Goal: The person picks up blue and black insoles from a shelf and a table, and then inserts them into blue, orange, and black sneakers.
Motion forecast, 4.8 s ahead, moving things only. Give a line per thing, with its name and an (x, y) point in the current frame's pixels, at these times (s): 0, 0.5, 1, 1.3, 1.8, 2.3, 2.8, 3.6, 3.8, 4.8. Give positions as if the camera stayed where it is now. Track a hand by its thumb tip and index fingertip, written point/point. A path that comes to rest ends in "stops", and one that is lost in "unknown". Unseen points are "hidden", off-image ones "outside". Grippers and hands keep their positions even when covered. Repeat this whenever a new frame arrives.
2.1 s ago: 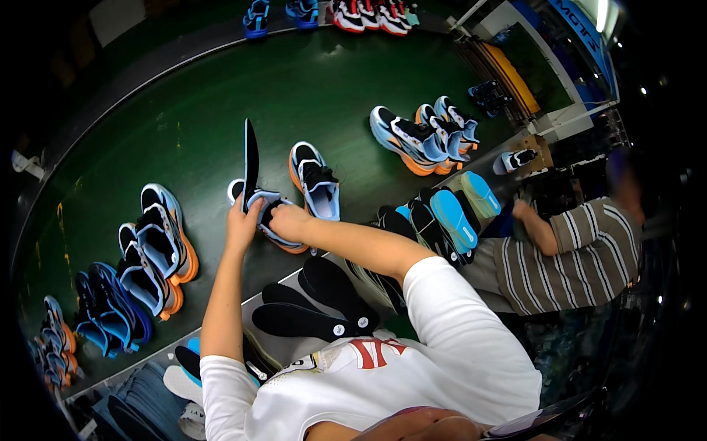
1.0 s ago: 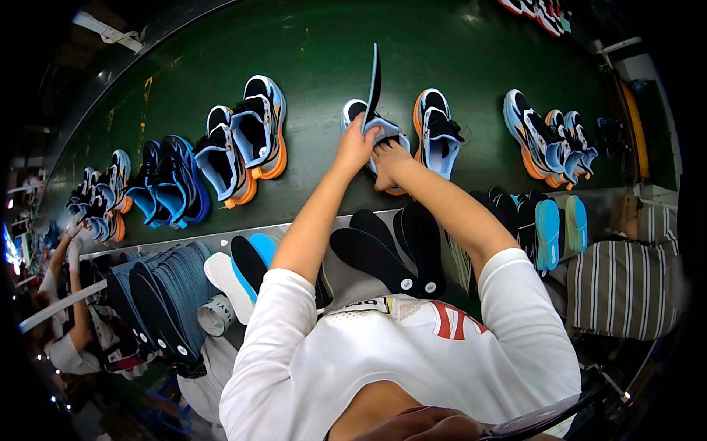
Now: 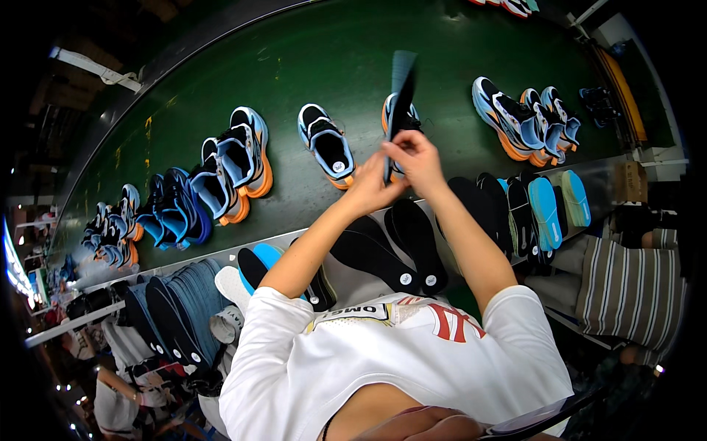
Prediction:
light blue, black and orange sneaker: (400, 119) (402, 137) (399, 138) (399, 139) (396, 139) (398, 142) (395, 138) (363, 123) stops
light blue, black and orange sneaker: (505, 119) (505, 119) (505, 119) (505, 119) (505, 119) (505, 119) (505, 119) (433, 127) (429, 134) (436, 130)
black and blue insole: (400, 110) (449, 147) (402, 135) (403, 139) (402, 136) (402, 138) (403, 140) (377, 122) stops
left hand: (400, 182)/(391, 141) (402, 111)/(397, 99) (391, 111)/(391, 114) (392, 113)/(389, 116) (392, 115)/(383, 113) (390, 117)/(385, 118) (393, 119)/(379, 106) (439, 114)/(428, 98) (425, 100)/(418, 100) (414, 151)/(411, 142)
right hand: (392, 142)/(397, 134) (463, 151)/(459, 153) (412, 153)/(413, 147) (419, 163)/(422, 158) (400, 154)/(403, 153) (415, 149)/(412, 140) (415, 172)/(415, 165) (451, 163)/(454, 151) (494, 186)/(501, 166) (458, 252)/(470, 231)

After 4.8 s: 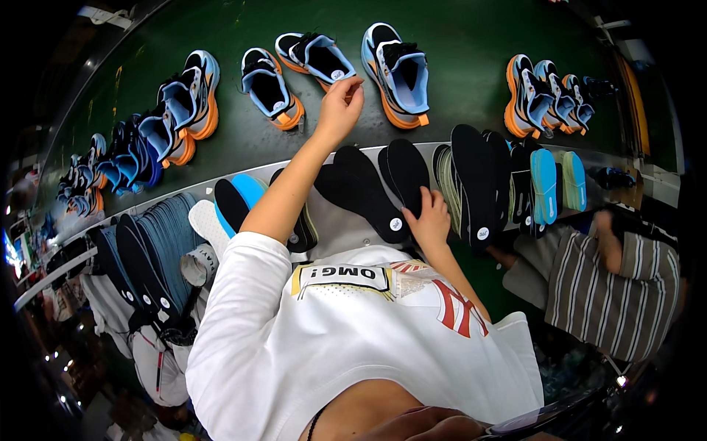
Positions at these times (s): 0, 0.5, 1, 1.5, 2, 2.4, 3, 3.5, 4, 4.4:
light blue, black and orange sneaker: (397, 76) (397, 76) (397, 76) (437, 68) (433, 59) stops
black and blue insole: (408, 176) (413, 176) (425, 166) (572, 168) (569, 151) (519, 106) (514, 99) (510, 93) (505, 95) (505, 98)
black and blue insole: (368, 192) (377, 201) (445, 195) stops
left hand: (364, 93)/(362, 84) (353, 212)/(383, 177) (378, 115)/(383, 93) (437, 50)/(435, 31) (539, 97)/(538, 75) (521, 65)/(510, 68) (521, 73)/(510, 71) (520, 72)/(511, 75) stops
right hand: (408, 211)/(425, 190) (411, 209)/(435, 185) (445, 202)/(453, 190) (569, 182)/(570, 180) (575, 150)/(570, 149) (523, 109)/(522, 111) (514, 114)/(521, 114) (511, 106)/(510, 106) (508, 113)/(504, 113) (512, 124)/(507, 119)

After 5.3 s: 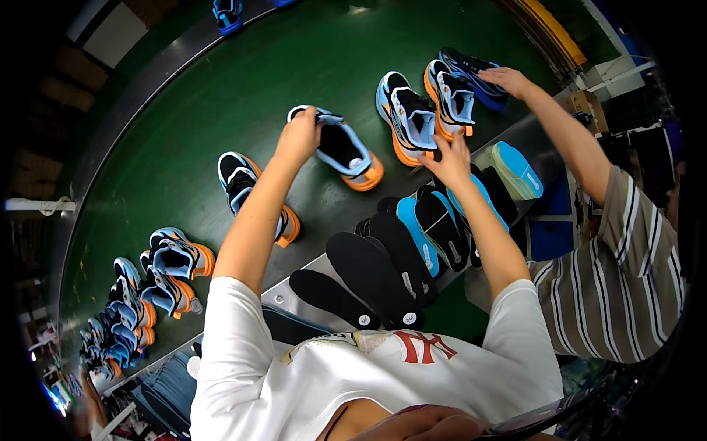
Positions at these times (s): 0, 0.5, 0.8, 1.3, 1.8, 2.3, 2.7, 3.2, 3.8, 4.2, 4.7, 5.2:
light blue, black and orange sneaker: (252, 195) (256, 198) (255, 200) (311, 160) (227, 244) stops
light blue, black and orange sneaker: (337, 148) (343, 177) stops
light blue, black and orange sneaker: (405, 119) (403, 100) (398, 107) (408, 98) stops
black and blue insole: (340, 148) (326, 161) (326, 161) hidden hidden hidden hidden hidden hidden hidden hidden hidden
left hand: (321, 125)/(314, 116) (282, 227)/(263, 199) (287, 236)/(263, 213) (346, 162)/(344, 162) (517, 387)/(523, 385) (483, 411)/(484, 408) (530, 391)/(529, 388) (540, 386)/(538, 383) (580, 302)/(576, 300) (561, 366)/(558, 367) (541, 366)/(539, 365) (538, 375)/(536, 373)
right hand: (423, 154)/(433, 136) (441, 111)/(441, 103) (422, 133)/(426, 118) (474, 335)/(481, 329) (432, 386)/(435, 382) (467, 411)/(468, 410) (489, 405)/(486, 402) outside unknown

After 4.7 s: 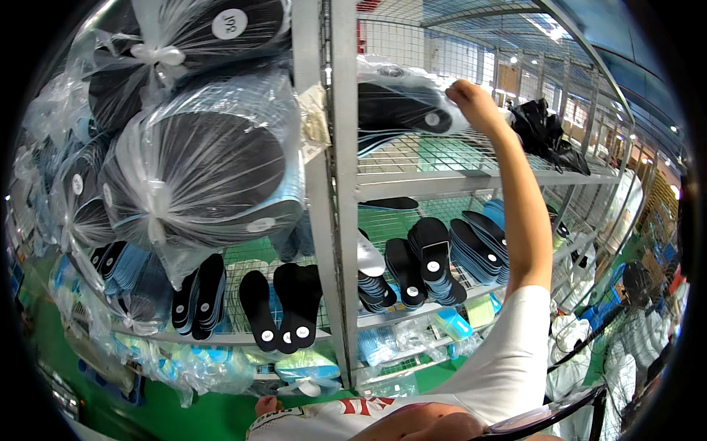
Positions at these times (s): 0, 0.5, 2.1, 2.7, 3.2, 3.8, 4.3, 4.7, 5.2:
black and blue insole: hidden hidden (431, 101) (494, 215) outside hidden hidden hidden hidden
clear plastic bag of insoles: (409, 105) (426, 121) (421, 119) (366, 120) hidden hidden hidden hidden hidden
left hand: (276, 397)/(279, 399) (289, 397)/(292, 401) (407, 187)/(418, 176) (416, 289)/(409, 193) outside unknown
right hand: (448, 96)/(450, 96) (495, 136)/(491, 147) (430, 136)/(458, 123) (511, 280)/(570, 203) outside unknown

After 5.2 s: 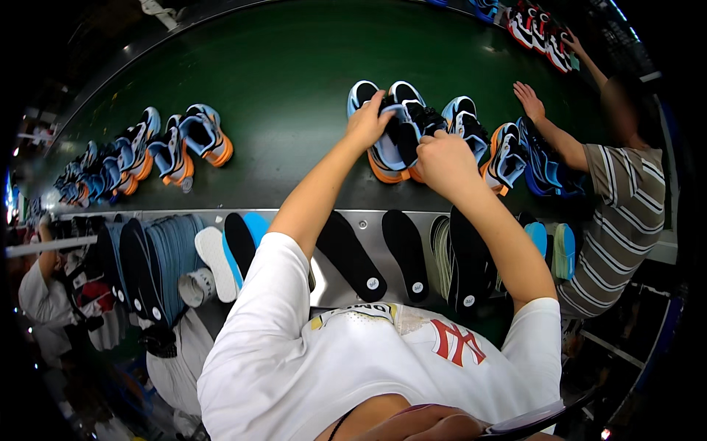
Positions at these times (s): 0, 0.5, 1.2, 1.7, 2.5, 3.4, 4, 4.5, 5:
light blue, black and orange sneaker: (378, 132) (373, 133) (378, 133) (379, 135) (379, 137) (374, 124) (310, 109) (281, 117) (281, 117)
light blue, black and orange sneaker: (415, 119) (415, 119) (415, 119) (415, 119) (415, 119) (415, 119) (346, 120) (310, 102) (310, 102)
light blue, black and orange sneaker: (465, 126) (465, 126) (465, 126) (465, 126) (465, 126) (465, 126) (465, 126) (463, 141) (453, 126)
black and blue insole: (404, 138) (384, 130) (389, 132) (390, 138) hidden (390, 140) hidden hidden hidden
black and blue insole: (352, 256) (352, 256) (352, 256) (352, 256) (352, 256) (352, 256) (352, 256) (352, 256) (398, 253)
left hand: (390, 113)/(378, 92) (382, 105)/(376, 104) (383, 107)/(378, 113) (380, 111)/(377, 117) (386, 117)/(381, 107) (389, 127)/(386, 105) (346, 146)/(338, 137) (470, 142)/(472, 123) (446, 89)/(441, 87)
right hand: (426, 160)/(428, 160) (390, 146)/(392, 145) (388, 148)/(389, 150) (393, 162)/(395, 161) (380, 157)/(374, 149) (375, 179)/(390, 176) (385, 283)/(396, 253) (392, 286)/(402, 256) (409, 284)/(415, 257)

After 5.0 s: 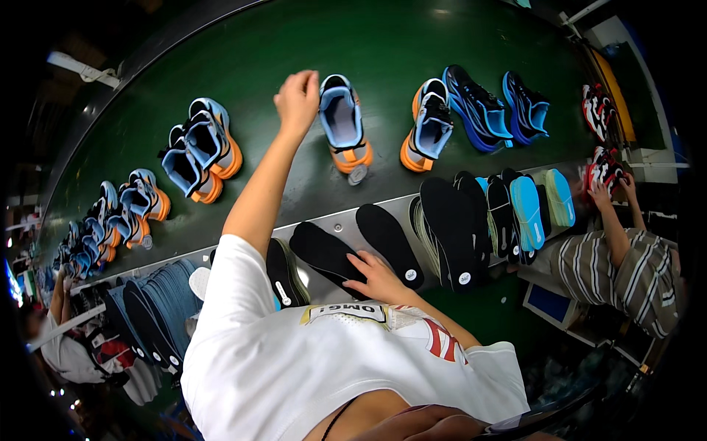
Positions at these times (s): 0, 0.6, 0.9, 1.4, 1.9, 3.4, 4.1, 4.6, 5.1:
light blue, black and orange sneaker: (344, 123) (344, 123) (344, 123) (344, 123) (344, 123) (344, 123) (344, 123) (344, 123) (332, 132)
light blue, black and orange sneaker: (428, 125) (415, 119) (391, 129) (391, 129) (392, 129) (395, 133) (394, 126) stops
black and blue insole: (330, 257) (466, 185) (474, 168) (404, 140) (405, 140) (405, 131) stops
left hand: (325, 75)/(323, 74) (411, 89)/(406, 80) (393, 94)/(388, 91) (389, 96)/(388, 95) (395, 105)/(385, 95) (397, 111)/(391, 100) (405, 120)/(401, 105) (392, 116)/(388, 96) (330, 126)/(343, 99)
right hand: (349, 284)/(350, 256) (479, 228)/(487, 212) (483, 198)/(486, 188) (406, 144)/(409, 145) (411, 160)/(418, 156) (405, 154)/(398, 150) (386, 135)/(380, 130) (400, 171)/(413, 164) (387, 279)/(396, 252)

